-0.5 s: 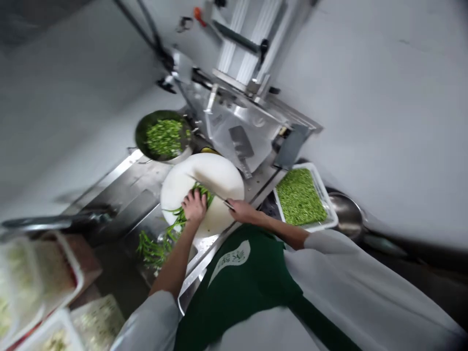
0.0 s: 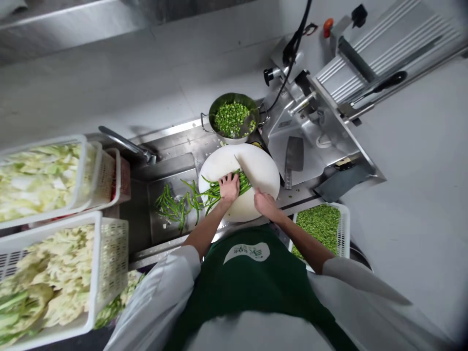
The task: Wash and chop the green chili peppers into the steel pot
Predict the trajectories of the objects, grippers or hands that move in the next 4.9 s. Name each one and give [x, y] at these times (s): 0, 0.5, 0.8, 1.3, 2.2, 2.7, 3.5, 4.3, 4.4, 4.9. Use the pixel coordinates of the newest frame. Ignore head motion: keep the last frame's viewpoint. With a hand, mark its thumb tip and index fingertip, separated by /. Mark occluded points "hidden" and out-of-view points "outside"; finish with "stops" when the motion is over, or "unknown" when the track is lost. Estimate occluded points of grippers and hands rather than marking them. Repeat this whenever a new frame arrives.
steel cleaver with black handle: [246, 175] [246, 172] [246, 170] [248, 174] [245, 171] [238, 169] [245, 177] [241, 171] [245, 174] [239, 175]
left hand: [239, 180]/[238, 175] [240, 181]/[241, 174] [240, 179]/[241, 173] [241, 179]/[243, 173] [240, 179]/[242, 175] [239, 179]/[241, 176] [239, 179]/[240, 177] [238, 200]/[229, 176] [236, 195]/[229, 175] [238, 189]/[232, 174]
right hand: [257, 196]/[256, 191] [257, 195]/[257, 191] [256, 194]/[257, 190] [259, 194]/[261, 193] [256, 189]/[259, 189] [250, 186]/[252, 184] [257, 191]/[260, 192] [254, 188]/[255, 187] [256, 189]/[257, 188] [255, 194]/[253, 190]

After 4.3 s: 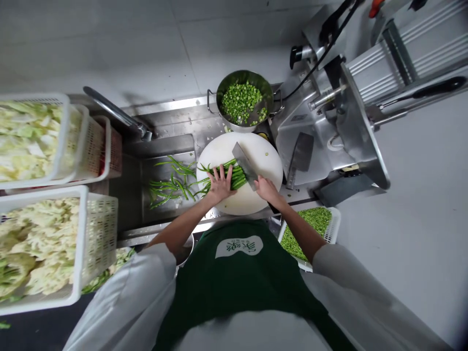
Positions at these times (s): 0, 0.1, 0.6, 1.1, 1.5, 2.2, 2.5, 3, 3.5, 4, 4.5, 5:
left hand: [236, 193]/[230, 167] [235, 188]/[231, 165] [238, 182]/[234, 165] [239, 185]/[236, 166] [235, 183]/[234, 165] [242, 185]/[233, 163] [242, 176]/[230, 163] [242, 185]/[235, 174] [237, 189]/[233, 172] [237, 181]/[231, 165] [237, 173]/[234, 168] [237, 174]/[238, 169]
right hand: [256, 183]/[257, 183] [257, 185]/[258, 184] [256, 191]/[254, 186] [255, 188]/[255, 186] [256, 187]/[254, 185] [257, 190]/[256, 187] [255, 190]/[255, 188] [253, 189]/[254, 188] [255, 190]/[254, 187] [255, 195]/[252, 188] [251, 195]/[250, 186] [255, 189]/[255, 187]

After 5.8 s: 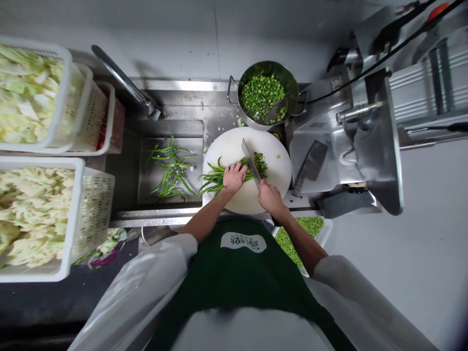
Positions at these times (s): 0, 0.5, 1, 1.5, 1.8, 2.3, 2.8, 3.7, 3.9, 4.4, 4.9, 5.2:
steel cleaver with black handle: [252, 162] [249, 160] [247, 161] [246, 164] [240, 158] [240, 159] [240, 160] [233, 158] [239, 167] [235, 165] [233, 162] [240, 165]
left hand: [245, 172]/[247, 167] [244, 171]/[245, 167] [243, 171]/[243, 168] [243, 171]/[243, 168] [241, 171]/[242, 168] [240, 169]/[241, 167] [236, 173]/[237, 167] [235, 173]/[236, 168] [235, 173]/[237, 169] [233, 172]/[235, 169] [235, 191]/[228, 168] [238, 182]/[234, 164]
right hand: [260, 188]/[260, 185] [258, 184]/[258, 182] [257, 184]/[258, 183] [257, 186]/[259, 186] [251, 182]/[252, 181] [249, 183]/[249, 182] [251, 184]/[251, 183] [247, 184]/[247, 182] [249, 188]/[250, 187] [247, 190]/[247, 189] [244, 185]/[245, 184] [250, 189]/[250, 187]

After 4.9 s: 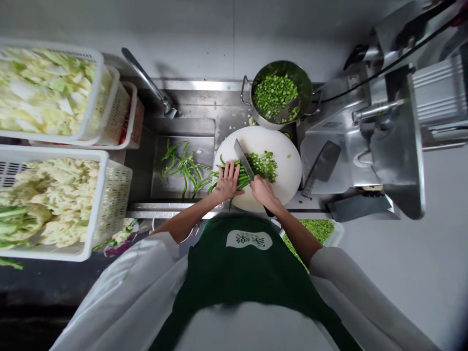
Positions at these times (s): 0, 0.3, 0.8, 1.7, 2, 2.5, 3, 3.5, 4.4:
steel cleaver with black handle: [244, 160] [250, 163] [251, 170] [250, 155] [251, 154] [252, 163] [247, 164] [248, 166] [247, 157]
bunch of long green chili peppers: [229, 178] [233, 174] [244, 178] [244, 178] [244, 178] [241, 173] [236, 178] [239, 180] [239, 180]
left hand: [244, 188]/[238, 165] [248, 180]/[245, 162] [272, 145]/[276, 146] [278, 177]/[279, 180] [292, 166]/[291, 164] [240, 170]/[236, 161] [241, 165]/[241, 158] [267, 151]/[270, 150] [274, 173]/[274, 171]
right hand: [254, 183]/[255, 182] [260, 187]/[260, 185] [259, 191]/[257, 181] [261, 187]/[257, 183] [260, 188]/[256, 183] [261, 189]/[258, 183] [261, 191]/[258, 182] [257, 191]/[254, 185] [258, 188]/[254, 185]

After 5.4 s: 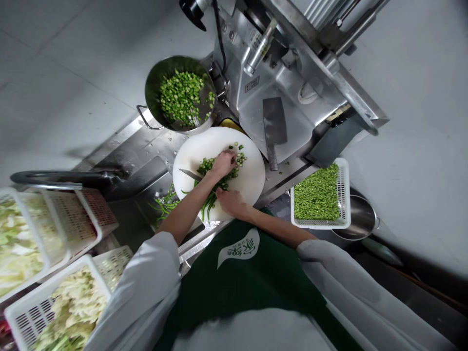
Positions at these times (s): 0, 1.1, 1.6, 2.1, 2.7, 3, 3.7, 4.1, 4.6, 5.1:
steel cleaver with black handle: [195, 176] [200, 181] [204, 180] [203, 181] [206, 185] [196, 179] [197, 181] [191, 182] [199, 188] [191, 185]
bunch of long green chili peppers: [208, 199] [200, 199] [199, 196] [198, 198] [200, 198] [198, 198] [199, 199] [199, 199] [198, 199] [194, 207]
left hand: [233, 163]/[236, 162] [207, 193]/[196, 184] [215, 194]/[200, 184] [202, 191]/[201, 183] [205, 189]/[204, 182] [203, 189]/[204, 183] [203, 189]/[204, 183] [202, 189]/[203, 183] [202, 189]/[204, 184] [200, 195]/[187, 187]
right hand: [223, 196]/[221, 194] [225, 197]/[223, 192] [228, 198]/[226, 192] [228, 201]/[225, 192] [224, 201]/[228, 198] [217, 194]/[220, 191] [218, 196]/[221, 191] [214, 195]/[218, 192] [218, 198]/[221, 195] [214, 198]/[216, 194]

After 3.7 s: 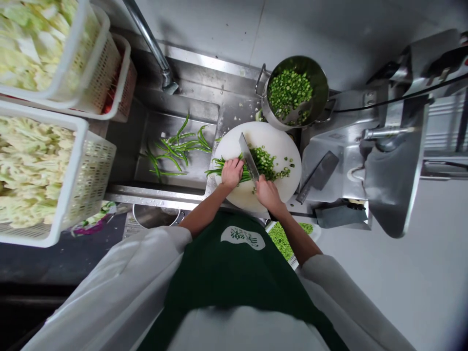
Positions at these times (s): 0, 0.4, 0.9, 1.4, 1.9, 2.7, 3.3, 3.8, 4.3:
steel cleaver with black handle: [249, 158] [244, 154] [246, 164] [240, 156] [247, 160] [246, 164] [238, 153] [239, 156] [243, 165]
left hand: [242, 166]/[243, 162] [241, 166]/[242, 162] [240, 166]/[242, 163] [242, 170]/[237, 154] [245, 179]/[241, 159] [239, 169]/[241, 165] stops

